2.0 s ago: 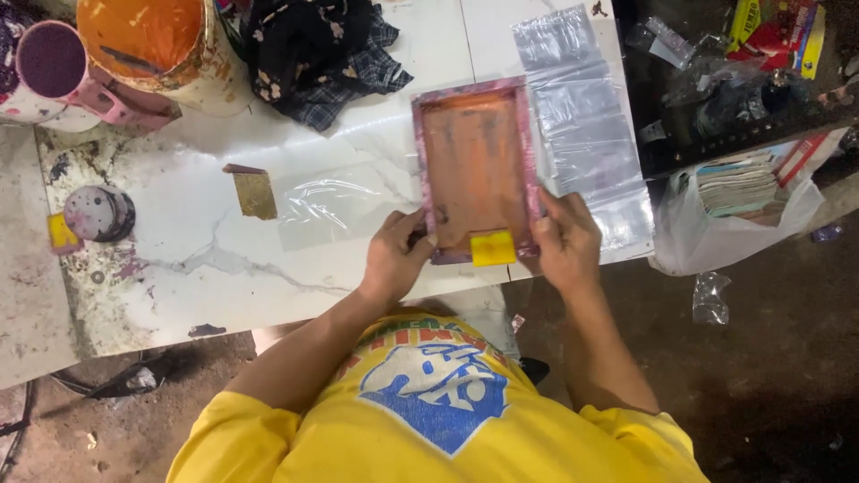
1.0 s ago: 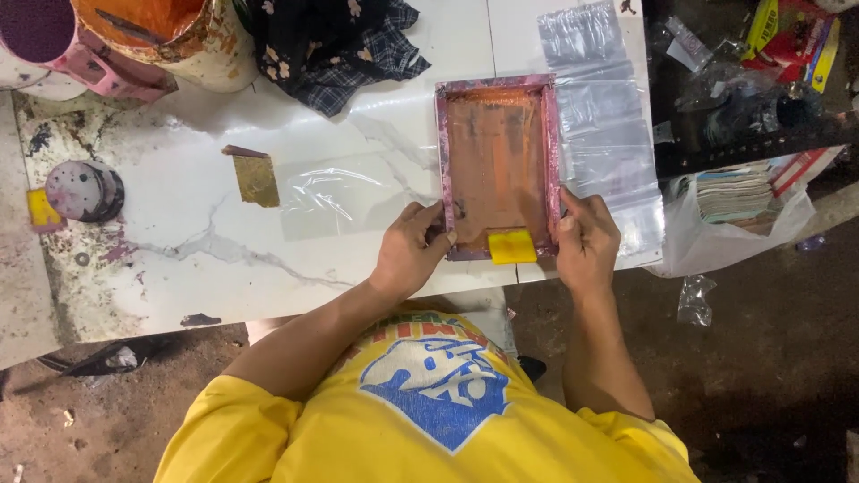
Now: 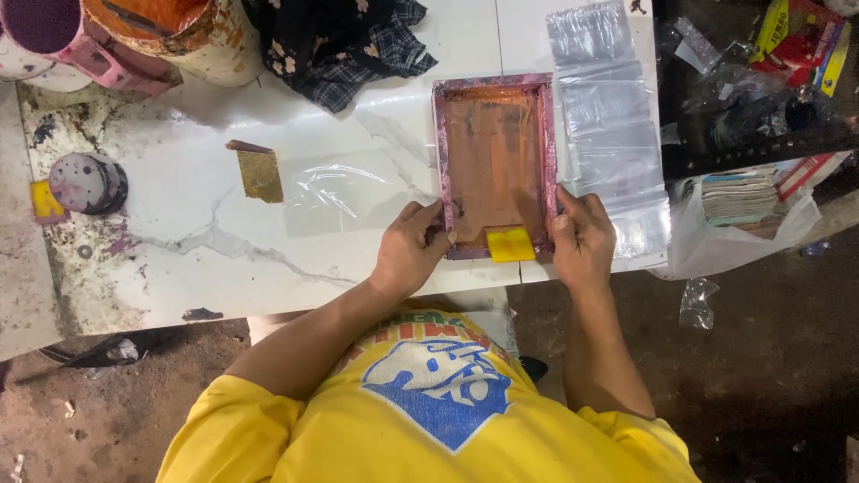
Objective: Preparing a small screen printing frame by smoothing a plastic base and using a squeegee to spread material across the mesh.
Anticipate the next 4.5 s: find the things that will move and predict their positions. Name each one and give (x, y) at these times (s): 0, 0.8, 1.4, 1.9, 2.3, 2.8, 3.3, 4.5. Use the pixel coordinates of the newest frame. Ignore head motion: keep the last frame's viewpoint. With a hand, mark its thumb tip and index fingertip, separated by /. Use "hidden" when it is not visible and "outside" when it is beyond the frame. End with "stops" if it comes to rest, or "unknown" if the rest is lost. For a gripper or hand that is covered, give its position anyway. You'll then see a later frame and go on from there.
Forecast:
left hand: (452, 236)/(441, 207) (454, 238)/(442, 209) (453, 236)/(441, 208) (455, 235)/(439, 209) (454, 234)/(439, 210) (415, 237)/(414, 222) (435, 242)/(435, 231) (428, 244)/(433, 227)

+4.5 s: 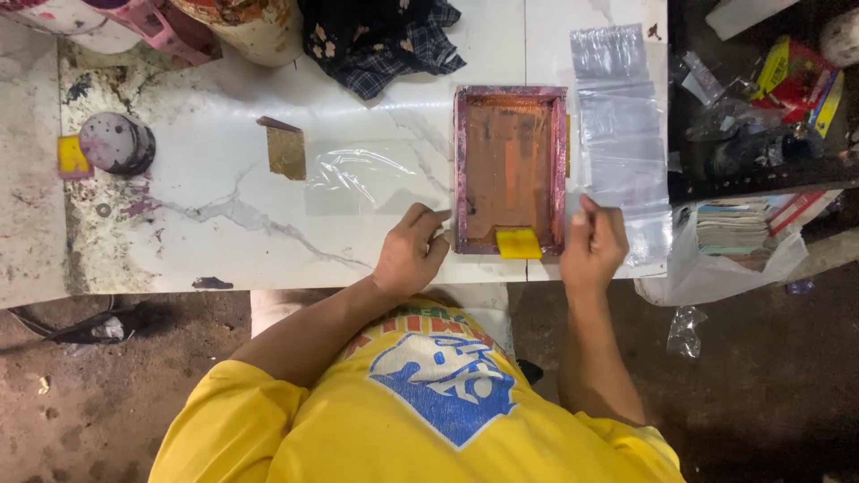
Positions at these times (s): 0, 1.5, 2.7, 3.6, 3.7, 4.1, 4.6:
small yellow squeegee: (518, 243) (529, 166) (510, 151) (532, 172) (535, 131) (521, 122) (520, 121)
left hand: (443, 232)/(449, 217) (482, 253)/(469, 159) (487, 252)/(469, 157) (477, 256)/(471, 159) (477, 256)/(470, 161) (480, 253)/(470, 159) (478, 255)/(473, 150)
right hand: (580, 213)/(578, 202) (533, 172)/(540, 168) (519, 152)/(523, 159) (552, 172)/(549, 175) (549, 138)/(549, 136) (526, 132)/(529, 128) (531, 127)/(531, 126)

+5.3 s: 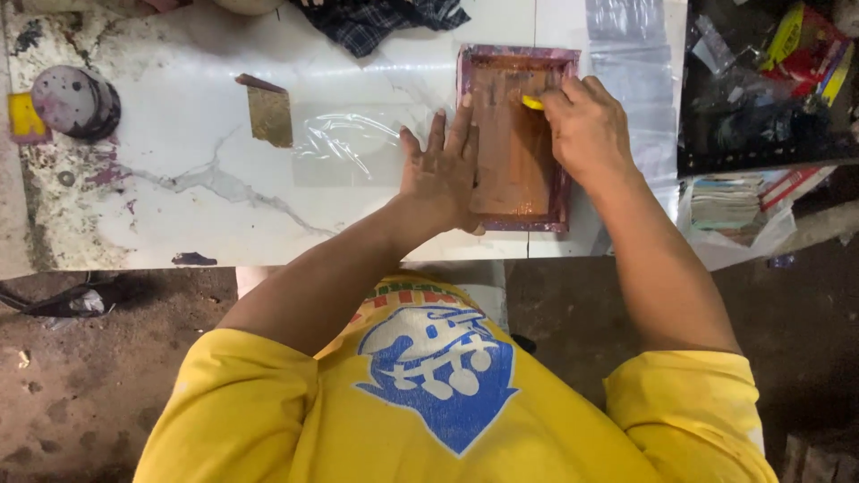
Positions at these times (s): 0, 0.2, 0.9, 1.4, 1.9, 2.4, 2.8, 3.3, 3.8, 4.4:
small yellow squeegee: (533, 102) (538, 101) (523, 136) (509, 184) (503, 92) (520, 193) (517, 88) (513, 75) (509, 184) (528, 94)
right hand: (563, 108)/(552, 110) (568, 106)/(556, 116) (533, 144)/(538, 141) (528, 189)/(522, 187) (517, 92)/(507, 86) (560, 192)/(525, 187) (532, 97)/(531, 88) (528, 77)/(521, 69) (522, 194)/(524, 189) (537, 101)/(541, 76)

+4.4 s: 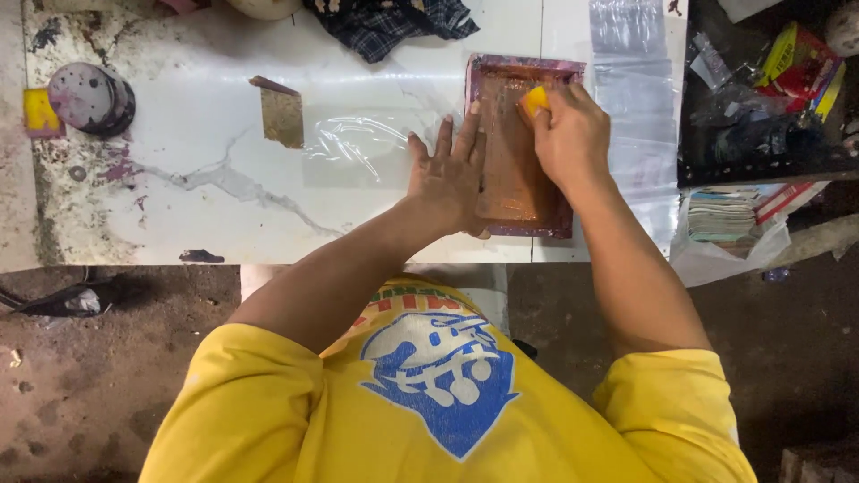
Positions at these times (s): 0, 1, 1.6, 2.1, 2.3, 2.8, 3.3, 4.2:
small yellow squeegee: (534, 101) (520, 115) (527, 178) (538, 104) (541, 102) (538, 102) (525, 105) (546, 139)
right hand: (543, 108)/(548, 83) (531, 120)/(521, 114) (527, 185)/(532, 180) (540, 117)/(550, 98) (544, 113)/(553, 111) (543, 111)/(549, 93) (540, 109)/(534, 106) (553, 138)/(553, 141)

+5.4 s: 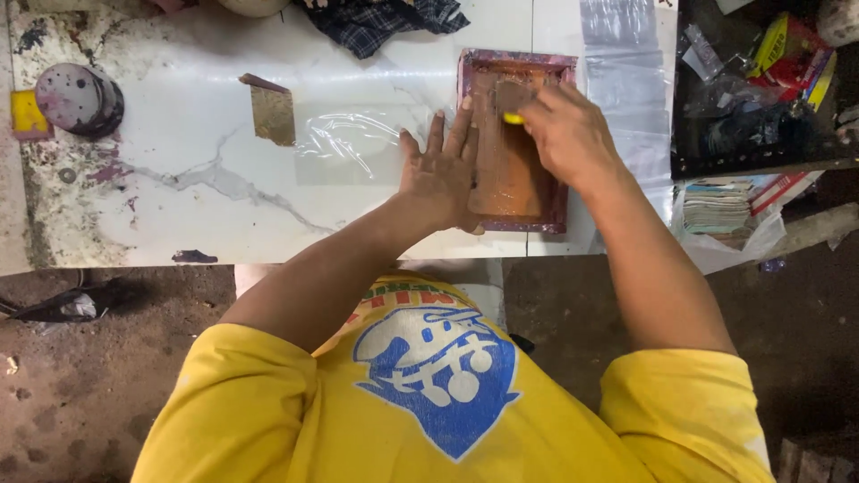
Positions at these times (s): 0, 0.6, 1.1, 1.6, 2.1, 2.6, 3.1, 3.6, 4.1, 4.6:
small yellow squeegee: (514, 118) (513, 203) (531, 106) (531, 103) (511, 81) (509, 179) (537, 155) (532, 93) (515, 76) (511, 150)
right hand: (524, 122)/(522, 124) (527, 208)/(529, 208) (527, 114)/(541, 113) (525, 114)/(540, 112) (536, 83)/(526, 88) (525, 187)/(529, 191) (539, 158)/(542, 151) (531, 106)/(539, 105) (530, 80)/(524, 79) (525, 150)/(530, 162)

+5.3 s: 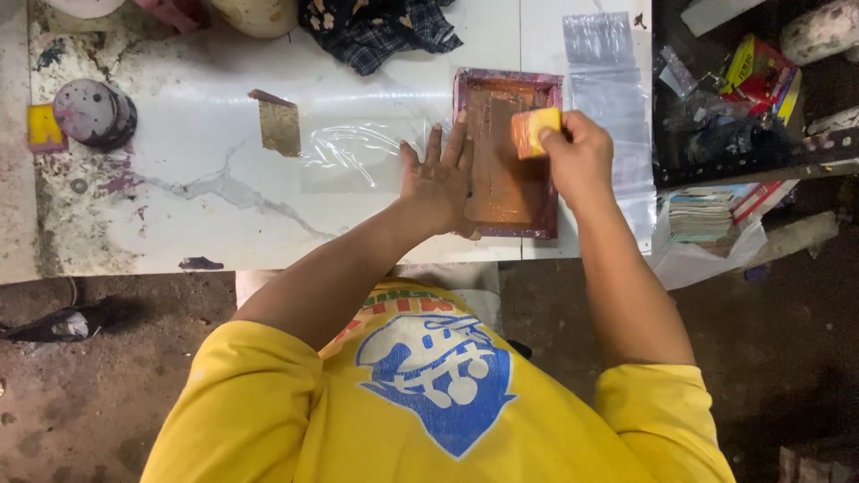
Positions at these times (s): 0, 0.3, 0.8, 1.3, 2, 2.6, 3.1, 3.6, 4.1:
small yellow squeegee: (536, 131) (521, 110) (516, 88) (507, 145) (521, 163) (523, 105) (495, 85) (484, 153) (514, 170)
right hand: (545, 136)/(546, 133) (522, 121)/(530, 110) (530, 100)/(533, 93) (515, 147)/(522, 154) (523, 167)/(526, 159) (522, 117)/(530, 116) (515, 88)/(505, 87) (486, 152)/(491, 157) (521, 173)/(522, 173)

